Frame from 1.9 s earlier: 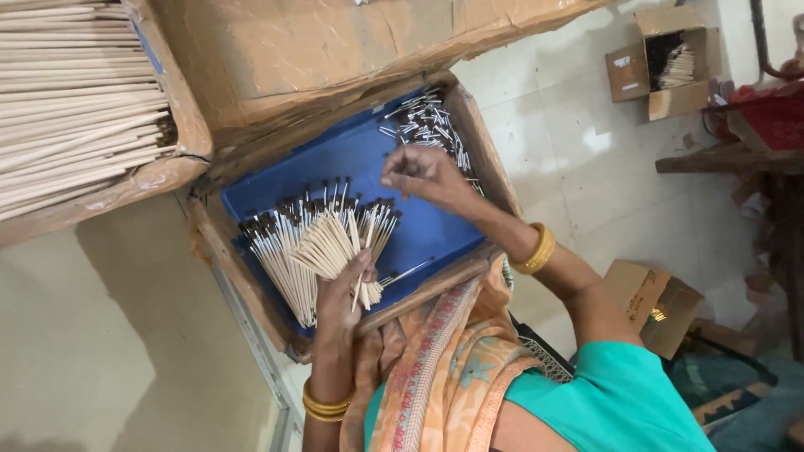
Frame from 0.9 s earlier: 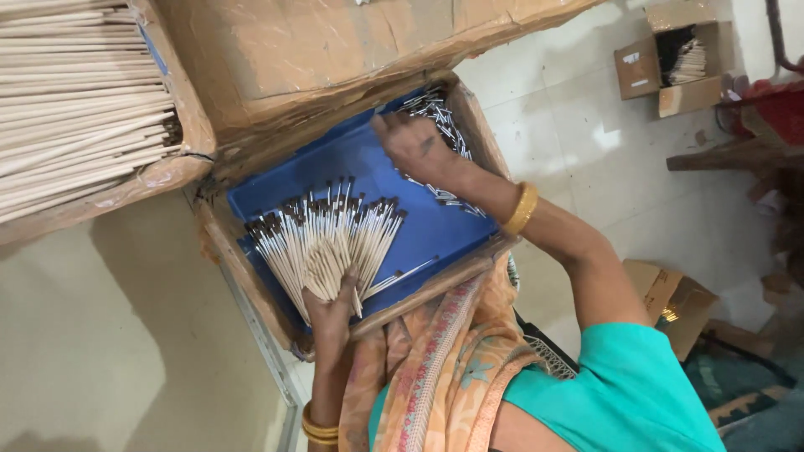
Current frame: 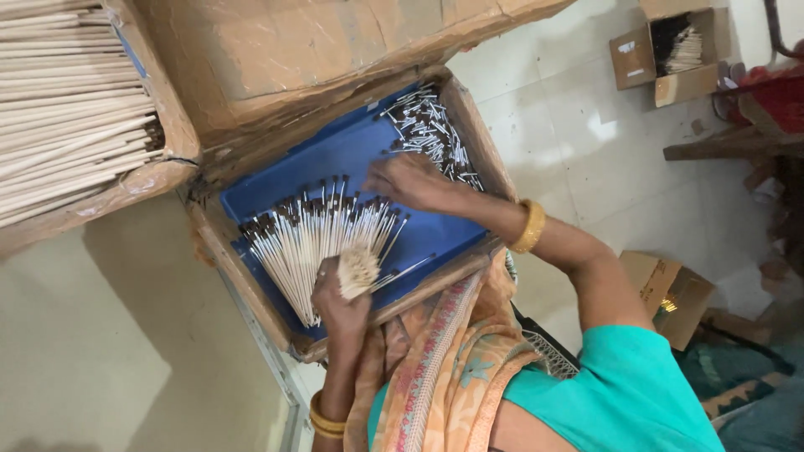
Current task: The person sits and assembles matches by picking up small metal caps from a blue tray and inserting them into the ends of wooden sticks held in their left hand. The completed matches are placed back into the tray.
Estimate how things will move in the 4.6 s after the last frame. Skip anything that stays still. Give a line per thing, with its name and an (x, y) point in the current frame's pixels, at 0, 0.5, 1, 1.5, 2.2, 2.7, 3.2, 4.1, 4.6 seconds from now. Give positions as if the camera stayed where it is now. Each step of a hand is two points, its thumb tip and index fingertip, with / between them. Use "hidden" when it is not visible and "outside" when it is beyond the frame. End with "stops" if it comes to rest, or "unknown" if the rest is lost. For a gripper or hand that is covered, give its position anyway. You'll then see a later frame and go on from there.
bundle of wooden sticks: (357, 270) (329, 270) (325, 262) (334, 260) (317, 267) (334, 258) (324, 278) (336, 257) (335, 271)
left hand: (359, 275)/(350, 258) (351, 274)/(343, 265) (352, 262)/(338, 251) (365, 260)/(360, 251) (345, 267)/(328, 259) (361, 258)/(362, 249) (346, 277)/(339, 269) (364, 259)/(363, 249) (358, 268)/(348, 263)
right hand: (368, 187)/(378, 183) (401, 123)/(396, 117) (382, 157)/(383, 158) (387, 191)/(386, 194) (371, 156)/(367, 146) (384, 190)/(384, 193) (406, 130)/(397, 116) (384, 193)/(384, 198) (378, 150)/(368, 140)

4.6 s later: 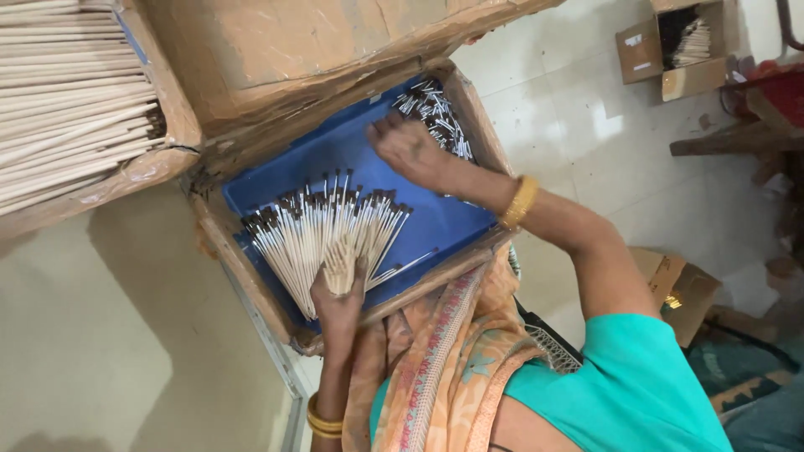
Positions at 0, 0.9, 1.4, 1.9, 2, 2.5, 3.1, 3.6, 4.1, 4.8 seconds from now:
bundle of wooden sticks: (339, 266) (342, 254) (332, 266) (337, 252) (340, 248) (339, 265) (335, 251) (348, 255) (342, 255) (323, 265)
left hand: (361, 264)/(352, 259) (371, 250)/(364, 245) (355, 264)/(350, 263) (365, 249)/(374, 249) (369, 249)/(375, 246) (355, 266)/(345, 258) (365, 251)/(364, 240) (374, 248)/(367, 237) (374, 252)/(373, 244) (350, 263)/(343, 259)
right hand: (383, 146)/(373, 136) (386, 196)/(390, 198) (401, 131)/(397, 125) (392, 178)/(394, 181) (393, 183)/(396, 186) (383, 148)/(378, 128) (389, 178)/(383, 179) (389, 191)/(387, 193) (390, 204)/(392, 204) (402, 130)/(392, 123)

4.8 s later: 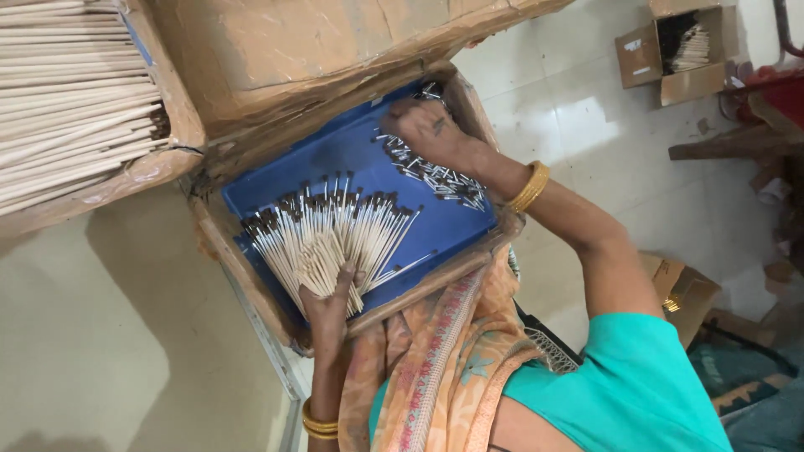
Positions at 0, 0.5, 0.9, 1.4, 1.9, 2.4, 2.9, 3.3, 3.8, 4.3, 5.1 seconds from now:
bundle of wooden sticks: (323, 266) (337, 250) (343, 251) (357, 270) (332, 258) (344, 250) (351, 272) (316, 267) (334, 257) (322, 273) (326, 260)
left hand: (350, 264)/(343, 260) (365, 250)/(362, 237) (372, 251)/(371, 241) (362, 268)/(352, 257) (357, 257)/(341, 243) (374, 250)/(374, 241) (358, 272)/(345, 256) (344, 267)/(310, 260) (366, 255)/(363, 244) (347, 277)/(341, 271) (351, 262)/(319, 254)
right hand: (401, 132)/(391, 125) (386, 171)/(388, 170) (392, 187)/(392, 191) (368, 185)/(371, 188) (391, 139)/(386, 127) (393, 182)/(394, 186) (357, 181)/(363, 178) (360, 155)/(363, 147) (382, 190)/(383, 194) (385, 137)/(384, 123) (390, 132)/(376, 110)

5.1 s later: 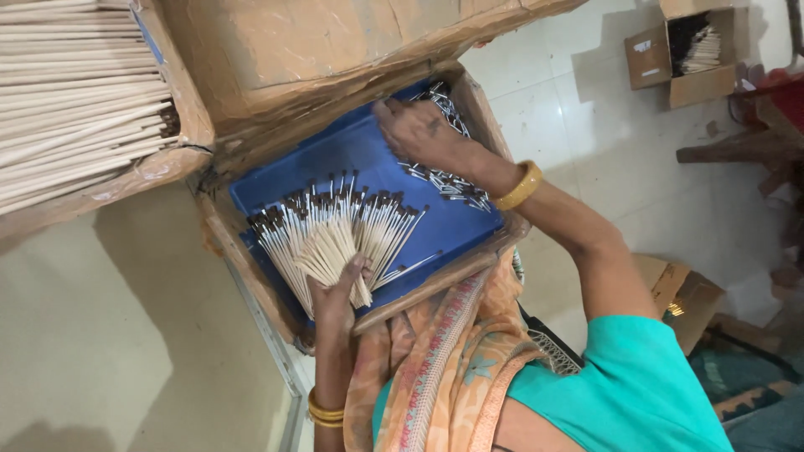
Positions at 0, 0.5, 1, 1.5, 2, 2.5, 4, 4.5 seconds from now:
bundle of wooden sticks: (332, 259) (346, 256) (380, 270) (365, 264) (325, 268) (336, 253) (337, 256) (317, 266)
small metal cap with dark tip: hidden hidden hidden hidden hidden hidden (309, 174) (289, 175)
left hand: (356, 261)/(325, 252) (369, 258)/(377, 257) (386, 255)/(375, 245) (381, 259)/(374, 250) (351, 266)/(343, 264) (363, 254)/(364, 241) (363, 254)/(356, 240) (342, 259)/(332, 249)
right hand: (397, 131)/(383, 109) (391, 192)/(394, 195) (385, 203)/(389, 205) (384, 200)/(390, 200) (404, 140)/(393, 129) (388, 173)/(389, 171) (403, 138)/(395, 128) (306, 188)/(299, 179)

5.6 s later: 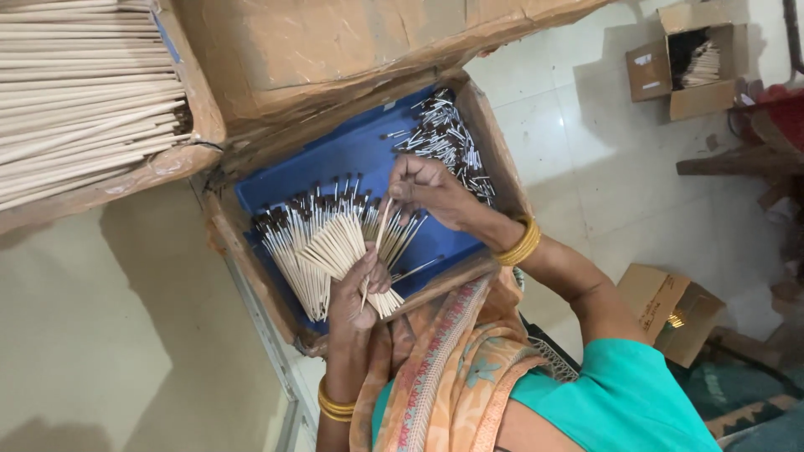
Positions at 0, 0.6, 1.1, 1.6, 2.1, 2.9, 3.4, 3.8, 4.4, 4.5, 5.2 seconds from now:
bundle of wooden sticks: (347, 257) (334, 276) (345, 250) (361, 242) (366, 261) (353, 253) (340, 269) (341, 257) (370, 257) (376, 261) (345, 271)
left hand: (369, 256)/(374, 247) (357, 272)/(353, 271) (372, 249)/(366, 237) (384, 243)/(387, 233) (374, 264)/(371, 251) (379, 253)/(381, 243) (363, 268)/(360, 264) (371, 257)/(369, 246) (383, 262)/(375, 246) (385, 260)/(380, 249) (363, 270)/(354, 261)
right hand: (398, 186)/(396, 190) (395, 147)/(384, 130) (403, 138)/(395, 126) (408, 179)/(406, 185) (386, 175)/(387, 169) (404, 191)/(404, 195) (405, 159)/(404, 142) (391, 162)/(392, 160) (394, 200)/(396, 203) (394, 203)/(396, 205) (424, 148)/(418, 130)

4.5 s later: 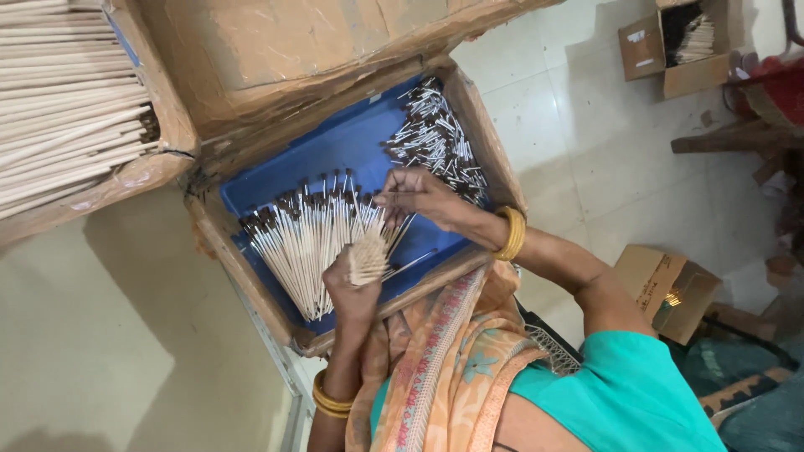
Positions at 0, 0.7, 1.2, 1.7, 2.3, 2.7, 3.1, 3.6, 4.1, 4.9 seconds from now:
bundle of wooden sticks: (368, 259) (337, 270) (331, 256) (349, 253) (364, 253) (324, 262) (339, 256) (367, 266) (325, 263) (341, 257)
left hand: (377, 258)/(372, 246) (355, 268)/(346, 259) (356, 256)/(321, 248) (373, 254)/(377, 262) (373, 262)/(365, 251) (348, 259)/(326, 252) (363, 254)/(367, 241) (370, 270)/(362, 255) (349, 261)/(348, 254) (367, 260)/(369, 246)
right hand: (384, 200)/(387, 202) (414, 142)/(407, 124) (407, 125)/(406, 117) (395, 181)/(394, 186) (381, 199)/(383, 206) (373, 139)/(372, 131) (382, 187)/(385, 186) (384, 206)/(387, 215) (380, 139)/(384, 130) (387, 193)/(385, 196)

